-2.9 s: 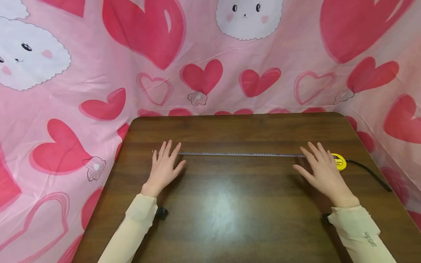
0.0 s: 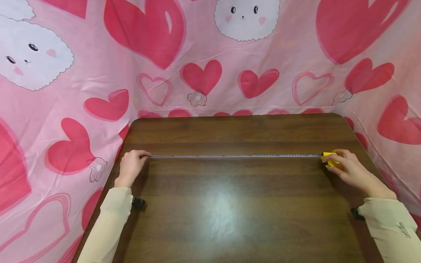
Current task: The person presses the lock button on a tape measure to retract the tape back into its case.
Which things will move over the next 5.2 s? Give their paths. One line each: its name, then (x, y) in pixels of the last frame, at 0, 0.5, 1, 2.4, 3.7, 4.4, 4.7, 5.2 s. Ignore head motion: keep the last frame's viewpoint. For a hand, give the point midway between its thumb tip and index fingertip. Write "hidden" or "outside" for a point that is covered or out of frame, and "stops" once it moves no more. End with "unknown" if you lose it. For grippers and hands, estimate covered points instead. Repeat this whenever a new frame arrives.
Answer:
yellow tape measure: (330, 160) (329, 160) (331, 160) (328, 166) (321, 164) (316, 165) (314, 165) (311, 165)
left hand: (146, 156) (143, 156) (143, 156) (151, 159) (157, 158) (160, 160) stops
right hand: (328, 167) (327, 167) (328, 168) (327, 166) (320, 165) (315, 165) (313, 166) (310, 166)

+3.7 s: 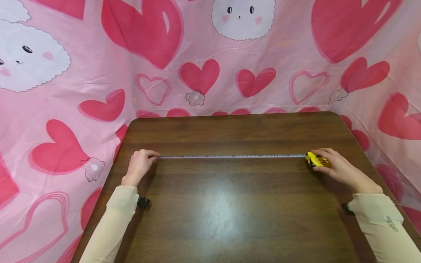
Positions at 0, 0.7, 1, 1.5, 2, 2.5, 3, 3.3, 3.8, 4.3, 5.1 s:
yellow tape measure: (316, 160) (312, 161) (310, 161) (306, 161) (304, 160) (300, 161) (297, 162) (295, 162) (292, 162) (290, 161) (284, 161)
left hand: (156, 157) (159, 158) (160, 159) (162, 159) (166, 158) (169, 158) (174, 158) (177, 158) (182, 157) (185, 158) (192, 157)
right hand: (316, 162) (312, 163) (310, 163) (306, 163) (303, 162) (300, 163) (295, 163) (294, 163) (291, 163) (288, 163) (283, 162)

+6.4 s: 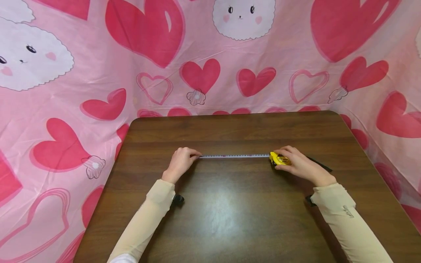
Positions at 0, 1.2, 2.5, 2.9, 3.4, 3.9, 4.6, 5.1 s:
yellow tape measure: (279, 160) (270, 159) (263, 162) (262, 161) (257, 161) (253, 162) (249, 164) (247, 164)
left hand: (200, 156) (209, 156) (219, 158) (222, 158) (226, 158) (231, 159) (237, 159) (239, 159)
right hand: (276, 161) (267, 160) (260, 162) (259, 163) (254, 163) (250, 164) (246, 166) (244, 167)

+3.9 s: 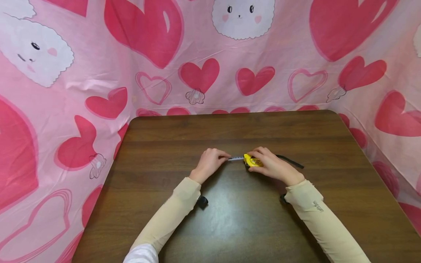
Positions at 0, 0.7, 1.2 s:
left hand: (230, 158) (236, 158) (239, 158)

